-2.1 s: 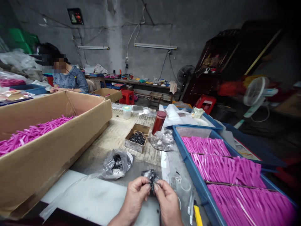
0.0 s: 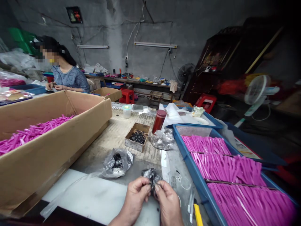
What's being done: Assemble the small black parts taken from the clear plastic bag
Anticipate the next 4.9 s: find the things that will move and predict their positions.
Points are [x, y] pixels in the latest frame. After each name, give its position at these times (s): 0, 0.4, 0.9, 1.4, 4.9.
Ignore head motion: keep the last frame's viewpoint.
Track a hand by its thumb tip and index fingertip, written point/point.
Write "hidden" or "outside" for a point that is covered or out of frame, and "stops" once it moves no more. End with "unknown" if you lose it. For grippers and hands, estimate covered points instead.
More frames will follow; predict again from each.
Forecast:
left hand: [152, 186]/[151, 190] [152, 185]/[151, 189] [152, 186]/[151, 190] [153, 186]/[152, 189] [116, 165]/[118, 167]

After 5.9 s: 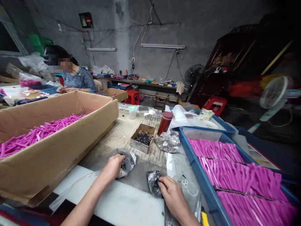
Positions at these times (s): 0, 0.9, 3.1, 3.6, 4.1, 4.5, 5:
small clear plastic bag of black parts: [155, 183] [154, 182] hidden hidden [153, 189] [155, 183] [156, 182]
left hand: [122, 162]/[126, 165] [147, 179]/[150, 180] unknown

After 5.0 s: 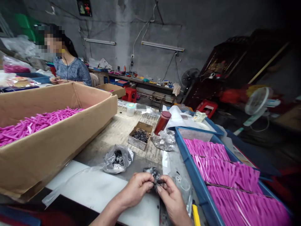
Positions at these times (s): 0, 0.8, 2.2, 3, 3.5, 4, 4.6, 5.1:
left hand: [151, 185]/[155, 190] [152, 188]/[156, 192] [118, 150]/[121, 153] [117, 159]/[121, 163] [118, 158]/[122, 161] [119, 158]/[124, 161] [135, 166]/[138, 168] [147, 178]/[149, 180]
right hand: [158, 186]/[157, 181] [156, 188]/[156, 182] [160, 185]/[157, 182] [158, 182]/[157, 182] [160, 178]/[157, 177] [155, 182]/[151, 183] [157, 180]/[152, 183] [158, 182]/[150, 177]

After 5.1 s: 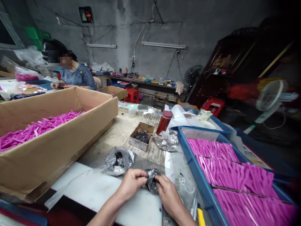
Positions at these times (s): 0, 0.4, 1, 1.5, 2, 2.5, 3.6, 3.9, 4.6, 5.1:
left hand: [147, 180]/[149, 181] [153, 179]/[152, 181] [155, 181]/[156, 184] [152, 186]/[157, 188] [154, 180]/[154, 184] [155, 181]/[157, 183] [154, 182]/[155, 185] [155, 183]/[156, 187] [153, 184]/[157, 189] [153, 186]/[157, 190]
right hand: [159, 184]/[151, 178] [158, 182]/[155, 182] [154, 183]/[154, 185] [155, 181]/[157, 185] [155, 183]/[154, 180] [154, 184]/[153, 184] [157, 184]/[157, 180] [157, 185]/[158, 180] [157, 186]/[159, 181] [158, 186]/[160, 183]

